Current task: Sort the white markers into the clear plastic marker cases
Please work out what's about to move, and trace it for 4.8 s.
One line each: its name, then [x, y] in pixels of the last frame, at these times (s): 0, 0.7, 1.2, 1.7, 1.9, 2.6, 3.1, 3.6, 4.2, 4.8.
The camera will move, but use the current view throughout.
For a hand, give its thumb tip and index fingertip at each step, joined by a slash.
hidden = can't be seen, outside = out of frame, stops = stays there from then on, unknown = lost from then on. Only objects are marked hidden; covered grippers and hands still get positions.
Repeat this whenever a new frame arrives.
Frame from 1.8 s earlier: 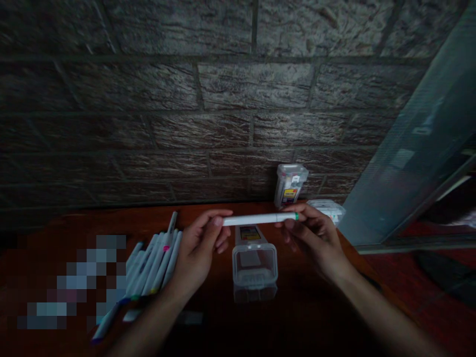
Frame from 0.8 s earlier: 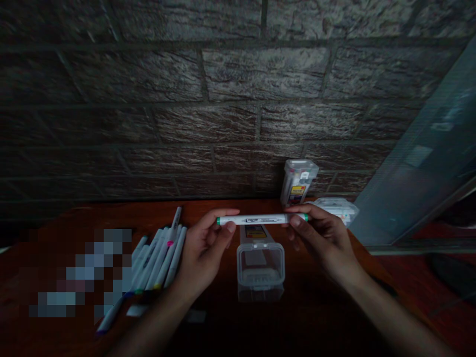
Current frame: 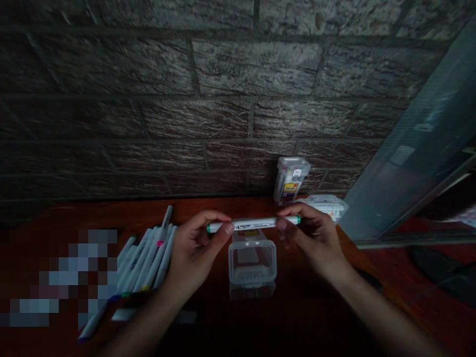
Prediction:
left hand: [231, 222]/[230, 221] [233, 224]/[234, 220] [227, 219]/[233, 216] [234, 225]/[233, 220] [230, 223]/[232, 217] [226, 220]/[231, 216] [222, 216]/[225, 213] [212, 212]/[222, 205] [210, 211]/[222, 204] [231, 221]/[229, 216]
right hand: [276, 222]/[278, 217] [273, 223]/[273, 217] [280, 219]/[275, 214] [272, 228]/[274, 218] [271, 231]/[274, 219] [279, 221]/[275, 215] [282, 217]/[281, 212] [292, 211]/[282, 204] [296, 208]/[285, 200] [276, 223]/[279, 216]

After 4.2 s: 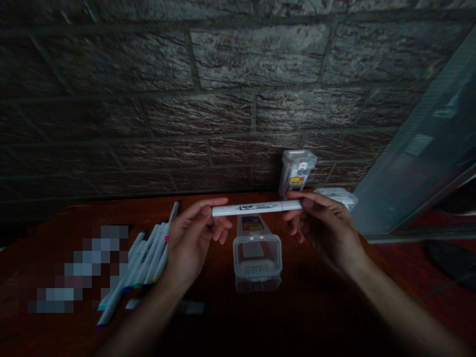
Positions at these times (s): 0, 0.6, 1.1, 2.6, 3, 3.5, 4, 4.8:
white marker with green ends: [257, 208] [257, 214] [258, 216] [255, 210] [256, 210] [258, 211] [258, 217] [259, 219]
left hand: [213, 206]/[225, 199] [235, 215]/[233, 211] [238, 217]/[236, 211] [214, 207]/[229, 200] [213, 207]/[229, 201] [228, 214]/[229, 203] [238, 220]/[232, 213] [241, 221]/[235, 214]
right hand: [302, 201]/[290, 194] [281, 217]/[284, 210] [278, 218]/[282, 210] [300, 202]/[285, 198] [301, 199]/[287, 197] [286, 211]/[283, 203] [278, 222]/[286, 214] [279, 222]/[282, 214]

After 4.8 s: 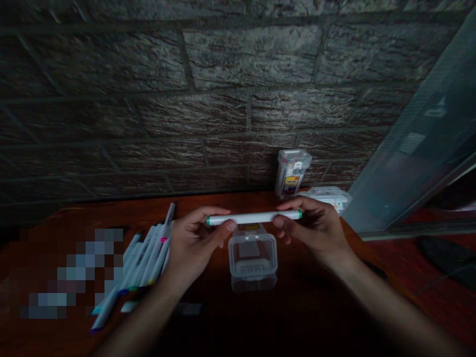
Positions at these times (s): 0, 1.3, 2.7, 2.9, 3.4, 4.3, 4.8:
white marker with green ends: [254, 218] [253, 214] [251, 208] [251, 209] [251, 214] [252, 216] [252, 212]
left hand: [236, 221]/[230, 215] [224, 215]/[227, 207] [210, 208]/[221, 199] [217, 210]/[223, 200] [231, 218]/[229, 211] [235, 219]/[231, 215] [225, 213]/[226, 206]
right hand: [273, 221]/[277, 213] [281, 209]/[280, 207] [288, 204]/[283, 197] [285, 206]/[282, 200] [273, 216]/[281, 209] [270, 219]/[274, 211] [278, 210]/[278, 206]

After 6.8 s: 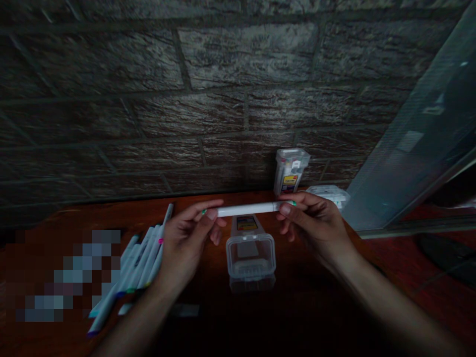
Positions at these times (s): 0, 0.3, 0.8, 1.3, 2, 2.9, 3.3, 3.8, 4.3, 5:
white marker with green ends: [249, 208] [250, 212] [250, 218] [250, 218] [249, 212] [248, 205] [249, 205] [249, 205] [250, 208] [249, 216]
left hand: [218, 211]/[221, 200] [225, 216]/[225, 208] [234, 222]/[226, 215] [234, 222]/[227, 217] [222, 215]/[222, 206] [209, 207]/[215, 199] [208, 207]/[216, 199] [211, 210]/[217, 199] [217, 210]/[219, 205] [231, 220]/[222, 218]
right hand: [279, 207]/[279, 201] [276, 213]/[279, 207] [269, 223]/[280, 212] [268, 223]/[276, 212] [277, 211]/[276, 203] [289, 199]/[282, 196] [295, 196]/[284, 196] [290, 200]/[284, 197] [281, 206]/[284, 206] [268, 221]/[277, 211]

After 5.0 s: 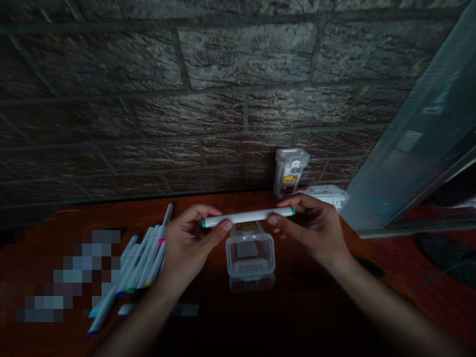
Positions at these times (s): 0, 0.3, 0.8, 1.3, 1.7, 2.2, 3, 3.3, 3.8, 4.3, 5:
left hand: [231, 220]/[222, 218] [233, 222]/[223, 220] [228, 217]/[224, 214] [227, 217]/[224, 213] [217, 211]/[223, 204] [211, 208]/[221, 201] [208, 208]/[220, 201] [208, 207]/[220, 200] [208, 209]/[220, 201] [211, 205]/[220, 199] [228, 216]/[226, 212]
right hand: [267, 220]/[277, 211] [266, 221]/[275, 213] [269, 219]/[275, 210] [271, 214]/[275, 209] [280, 203]/[276, 203] [287, 198]/[279, 204] [290, 195]/[277, 197] [289, 194]/[277, 196] [291, 192]/[278, 195] [290, 193]/[277, 198] [273, 212]/[276, 205]

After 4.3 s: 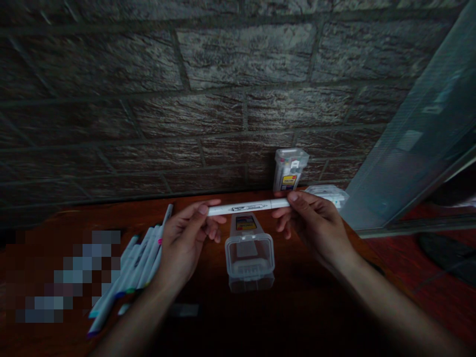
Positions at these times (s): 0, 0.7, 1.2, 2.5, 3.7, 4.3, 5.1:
left hand: [211, 205]/[219, 199] [228, 216]/[225, 212] [228, 217]/[224, 215] [215, 210]/[220, 202] [208, 208]/[219, 200] stops
right hand: [289, 193]/[276, 197] [272, 212]/[275, 205] [269, 218]/[276, 212] [280, 203]/[277, 205] [289, 195]/[277, 197] stops

